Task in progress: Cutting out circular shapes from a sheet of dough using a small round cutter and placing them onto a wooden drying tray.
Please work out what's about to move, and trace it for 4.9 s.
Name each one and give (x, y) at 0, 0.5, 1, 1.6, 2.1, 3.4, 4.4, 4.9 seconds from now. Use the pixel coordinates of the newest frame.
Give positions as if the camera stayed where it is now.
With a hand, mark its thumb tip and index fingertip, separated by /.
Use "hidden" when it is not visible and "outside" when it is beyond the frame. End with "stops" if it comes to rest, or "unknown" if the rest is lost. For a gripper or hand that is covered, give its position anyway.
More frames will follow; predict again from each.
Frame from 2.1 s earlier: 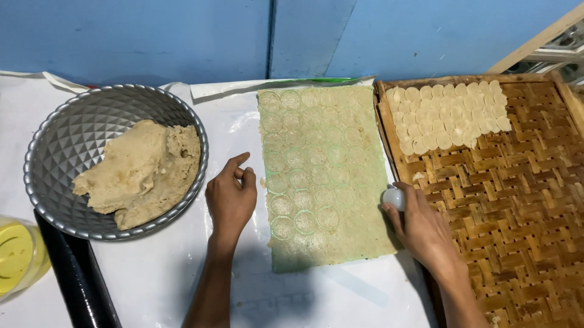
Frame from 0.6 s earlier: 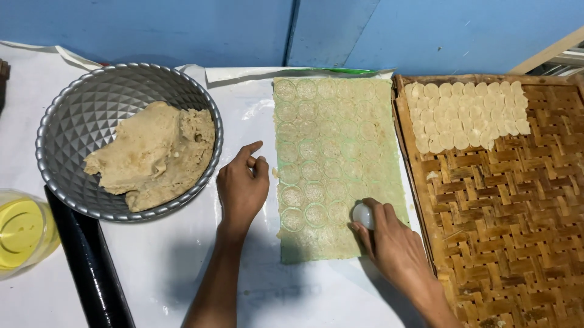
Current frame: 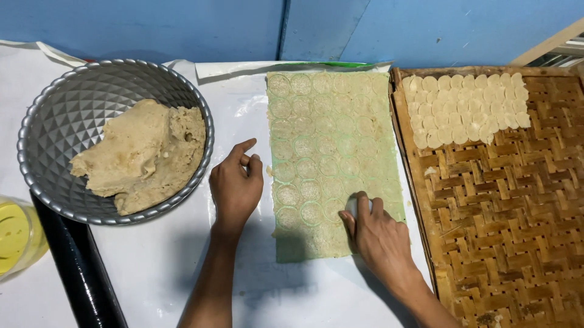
small round white cutter: (354, 207) (354, 208) (386, 213) (374, 210) (408, 210) (391, 236) (298, 233) (285, 230)
right hand: (345, 211)/(364, 198) (346, 211)/(362, 197) (379, 221)/(394, 200) (368, 213)/(382, 199) (406, 218)/(419, 198) (389, 242)/(401, 229) (291, 246)/(303, 213) (278, 240)/(297, 212)

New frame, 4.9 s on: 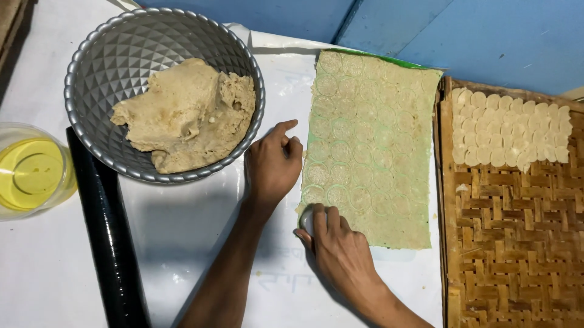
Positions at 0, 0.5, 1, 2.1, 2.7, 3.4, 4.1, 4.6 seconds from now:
small round white cutter: (308, 220) (309, 220) (339, 225) (370, 222) (356, 227) (357, 229) (377, 233) (376, 232)
right hand: (300, 229)/(324, 205) (298, 229)/(320, 205) (331, 236)/(348, 209) (363, 230)/(382, 210) (347, 232)/(367, 213) (351, 236)/(362, 217) (369, 237)/(390, 222) (367, 237)/(387, 225)

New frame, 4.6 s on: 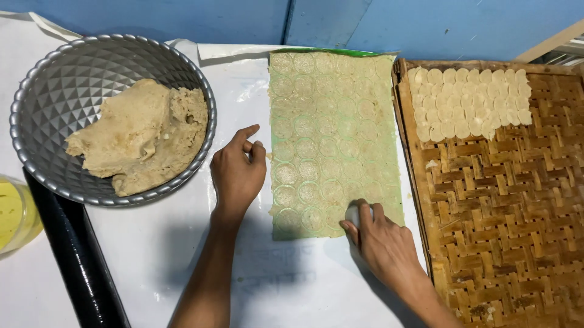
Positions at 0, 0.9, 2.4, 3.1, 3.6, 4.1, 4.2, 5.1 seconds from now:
small round white cutter: (354, 214) (375, 218) (390, 217) (359, 241) (350, 252) (370, 244) (372, 245) (403, 221)
green board covered with dough sheet: (335, 144) (335, 144) (335, 144) (342, 131) (324, 149) (328, 152) (329, 153) (308, 154)
left hand: (255, 147)/(255, 130) (255, 148)/(256, 130) (256, 147)/(256, 130) (266, 139)/(258, 122) (271, 136)/(274, 158) (267, 133)/(270, 147) (265, 133)/(268, 150) (240, 131)/(256, 121)
right hand: (346, 220)/(365, 205) (373, 223)/(381, 200) (384, 220)/(401, 205) (350, 247)/(370, 223) (344, 257)/(368, 232) (373, 250)/(380, 228) (374, 250)/(381, 228) (397, 228)/(412, 212)

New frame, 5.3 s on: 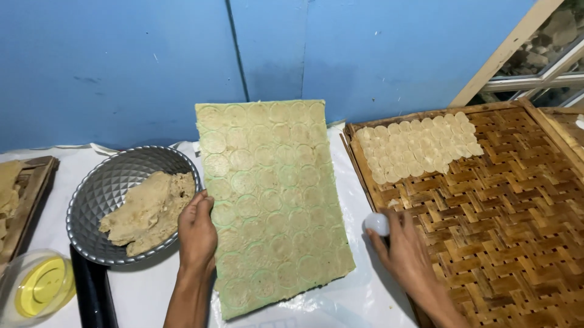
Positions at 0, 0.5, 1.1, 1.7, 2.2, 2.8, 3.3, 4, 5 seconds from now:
small round white cutter: (376, 225) hidden hidden hidden hidden hidden (337, 179) stops
green board covered with dough sheet: (274, 204) (298, 203) (360, 200) (369, 210) (369, 210) (373, 202) (401, 202) stops
round dough cutout: hidden hidden hidden hidden hidden (407, 221) (463, 171) (495, 115) (493, 113)
left hand: (209, 201)/(220, 191) (229, 208)/(240, 199) (321, 219)/(330, 206) (325, 230)/(332, 208) (328, 230)/(336, 210) (337, 221)/(344, 203) (361, 204)/(368, 190) (356, 209)/(360, 193) (367, 209)/(373, 191)
right hand: (372, 232)/(382, 209) (378, 217)/(373, 200) (450, 238)/(453, 225) (396, 228)/(396, 221) (394, 229)/(402, 222) (408, 224)/(408, 218) (467, 172)/(466, 169) (495, 115)/(497, 113) (441, 186)/(439, 184)

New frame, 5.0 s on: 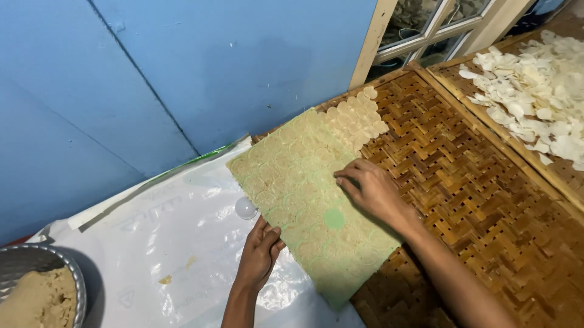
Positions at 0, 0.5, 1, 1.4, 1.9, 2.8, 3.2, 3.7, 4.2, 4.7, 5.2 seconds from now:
round dough cutout: hidden (334, 195) (332, 193) (335, 178) (374, 102) (370, 96) stops
round dough cutout: hidden hidden hidden hidden hidden hidden hidden (322, 200) (338, 174) (375, 109) (379, 103)
right hand: (340, 181)/(338, 177) (337, 195)/(341, 191) (333, 194)/(336, 191) (341, 177)/(339, 173) (371, 106)/(373, 104) (366, 134)/(363, 123) (326, 205)/(328, 202) (321, 202)/(322, 193) (345, 176)/(343, 171) (375, 112)/(375, 110) (383, 106)/(383, 103)

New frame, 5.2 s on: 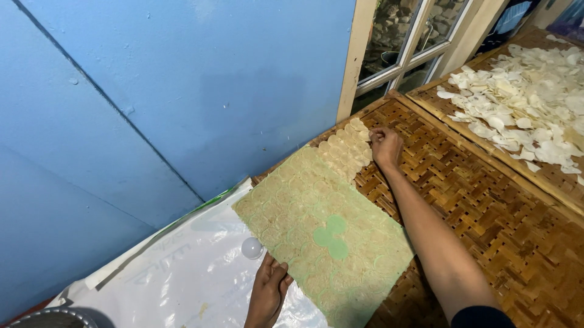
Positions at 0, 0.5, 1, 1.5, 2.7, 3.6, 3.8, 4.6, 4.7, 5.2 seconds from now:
round dough cutout: hidden hidden hidden (312, 218) (313, 218) (310, 217) (312, 216) (361, 163) (366, 153) (373, 141)
right hand: (374, 136)/(373, 134) (346, 192)/(344, 188) (313, 225)/(312, 223) (314, 222)/(315, 220) (331, 223)/(325, 213) (315, 220)/(318, 218) (313, 222)/(315, 215) (360, 165)/(361, 160) (366, 155)/(367, 151) (374, 141)/(375, 137)

